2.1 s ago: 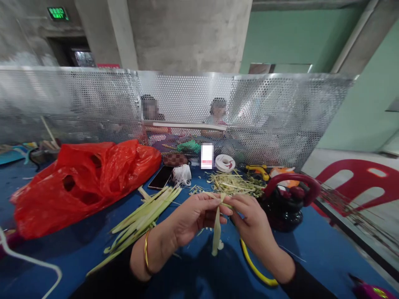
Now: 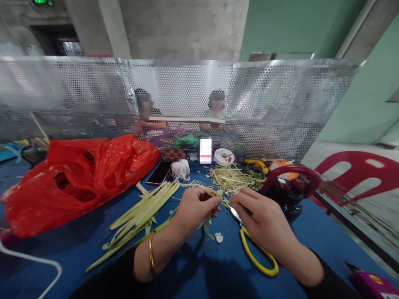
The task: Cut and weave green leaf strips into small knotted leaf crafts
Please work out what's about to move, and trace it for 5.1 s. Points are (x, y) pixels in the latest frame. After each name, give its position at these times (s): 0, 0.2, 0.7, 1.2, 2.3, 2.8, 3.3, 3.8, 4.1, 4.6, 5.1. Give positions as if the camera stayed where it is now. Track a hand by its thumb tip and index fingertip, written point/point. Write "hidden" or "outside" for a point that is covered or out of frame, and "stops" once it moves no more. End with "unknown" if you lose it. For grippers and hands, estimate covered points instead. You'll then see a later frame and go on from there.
pale green woven leaf strip: (219, 199) (219, 199) (219, 201) (221, 202) (227, 210) (231, 217) (234, 222) (216, 199) (220, 196) (217, 196) (213, 189)
left hand: (226, 198)/(221, 200) (225, 197)/(220, 198) (224, 200)/(222, 198) (228, 198)/(221, 202) (239, 218)/(231, 223) (244, 231)/(242, 239) (247, 233)/(243, 239) (226, 196)/(224, 193) (227, 200)/(227, 201) (223, 195)/(223, 195) (217, 185)/(217, 189)
right hand: (233, 202)/(231, 213) (235, 202)/(236, 213) (232, 203)/(230, 210) (230, 208)/(235, 220) (227, 197)/(231, 205) (222, 207)/(225, 209) (223, 201)/(224, 205) (218, 208)/(219, 213) (219, 208)/(218, 211) (218, 214)/(226, 228) (233, 200)/(232, 204)

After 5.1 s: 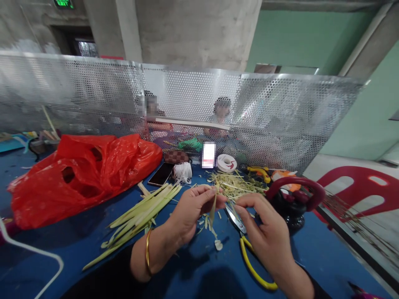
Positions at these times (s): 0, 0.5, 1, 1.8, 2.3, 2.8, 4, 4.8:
pale green woven leaf strip: (217, 194) (221, 203) (221, 204) (227, 207) (230, 211) (229, 212) (233, 236) (234, 223)
left hand: (222, 190)/(221, 195) (224, 196)/(227, 201) (230, 201)/(227, 204) (236, 216)/(232, 214) (240, 229)/(236, 225) (240, 226)/(236, 224) (243, 251)/(249, 257) (242, 224)/(238, 234)
right hand: (237, 207)/(236, 210) (231, 208)/(231, 216) (234, 207)/(236, 218) (231, 201)/(230, 209) (231, 205)/(236, 213) (231, 202)/(234, 210) (224, 219)/(227, 223) (237, 210)/(239, 218)

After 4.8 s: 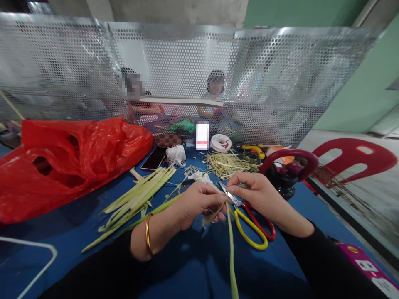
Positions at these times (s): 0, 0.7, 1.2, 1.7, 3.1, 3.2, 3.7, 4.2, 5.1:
pale green woven leaf strip: (226, 199) (215, 183) (212, 184) (212, 182) (220, 186) (219, 187) (222, 192) (224, 199) (227, 200)
left hand: (233, 200)/(230, 209) (221, 179)/(220, 182) (221, 182)/(216, 182) (218, 178)/(214, 179) (229, 192)/(222, 187) (231, 196)/(222, 190) (232, 204)/(227, 204) (229, 208)/(231, 207) (236, 215)/(234, 215)
right hand: (228, 187)/(231, 194) (225, 188)/(227, 198) (213, 196)/(223, 210) (227, 181)/(224, 184) (225, 176)/(225, 184) (222, 180)/(224, 187) (220, 184)/(227, 192) (221, 186)/(222, 194) (222, 183)/(220, 188)

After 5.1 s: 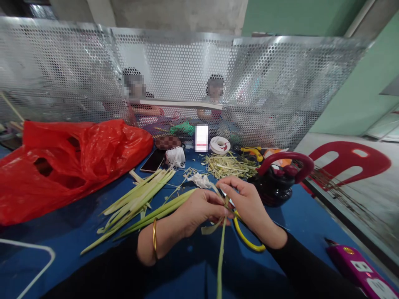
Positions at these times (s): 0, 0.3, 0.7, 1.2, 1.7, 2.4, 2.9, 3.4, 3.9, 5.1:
pale green woven leaf strip: (226, 202) (216, 188) (210, 182) (210, 188) (215, 186) (217, 185) (217, 184) (214, 189) (213, 187) (217, 184)
left hand: (234, 216)/(233, 216) (224, 190)/(223, 192) (209, 172)/(214, 179) (216, 179)/(215, 183) (223, 185)/(219, 188) (220, 186)/(218, 189) (217, 182)/(221, 187) (220, 186)/(217, 187) (220, 182)/(216, 184) (221, 182)/(220, 188)
right hand: (221, 185)/(219, 190) (234, 176)/(234, 185) (213, 198)/(215, 213) (213, 202)/(220, 220) (219, 189)/(218, 197) (220, 191)/(216, 191) (222, 189)/(219, 186) (222, 199)/(215, 201) (222, 201)/(211, 202) (225, 183)/(217, 174)

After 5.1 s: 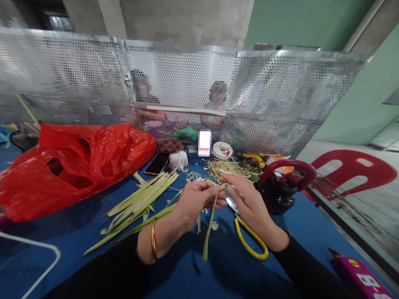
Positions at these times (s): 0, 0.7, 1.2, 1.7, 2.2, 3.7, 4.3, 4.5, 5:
pale green woven leaf strip: (221, 189) (220, 193) (226, 207) (223, 199) (208, 194) (221, 198) (221, 190) (219, 193) (219, 196)
left hand: (224, 187)/(223, 193) (225, 187)/(223, 195) (235, 209)/(235, 214) (228, 203)/(223, 206) (217, 182)/(215, 187) (222, 184)/(220, 192) (221, 182)/(218, 188) (221, 181)/(217, 187) (223, 183)/(220, 191)
right hand: (229, 188)/(220, 178) (232, 185)/(228, 191) (221, 190)/(222, 207) (224, 200)/(224, 204) (212, 224)/(205, 221) (234, 189)/(232, 196) (244, 182)/(244, 184) (236, 193)/(230, 193) (234, 202)/(231, 203)

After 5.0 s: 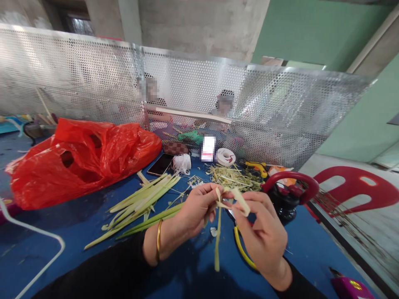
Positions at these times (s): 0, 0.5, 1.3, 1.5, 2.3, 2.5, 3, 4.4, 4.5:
pale green woven leaf strip: (223, 201) (219, 198) (216, 196) (218, 199) (229, 203) (229, 203) (229, 200) (227, 193) (227, 193)
left hand: (227, 189)/(224, 196) (222, 185)/(220, 189) (217, 184)/(221, 190) (221, 185)/(220, 192) (234, 202)/(235, 205) (233, 200)/(231, 204) (235, 205)/(229, 204) (230, 200)/(224, 198) (231, 201)/(224, 198)
right hand: (237, 209)/(235, 209) (232, 192)/(229, 199) (217, 224)/(212, 222) (228, 217)/(219, 220) (231, 196)/(238, 206) (231, 195)/(236, 204) (232, 193)/(235, 201) (237, 202)/(240, 212) (240, 204)/(244, 215)

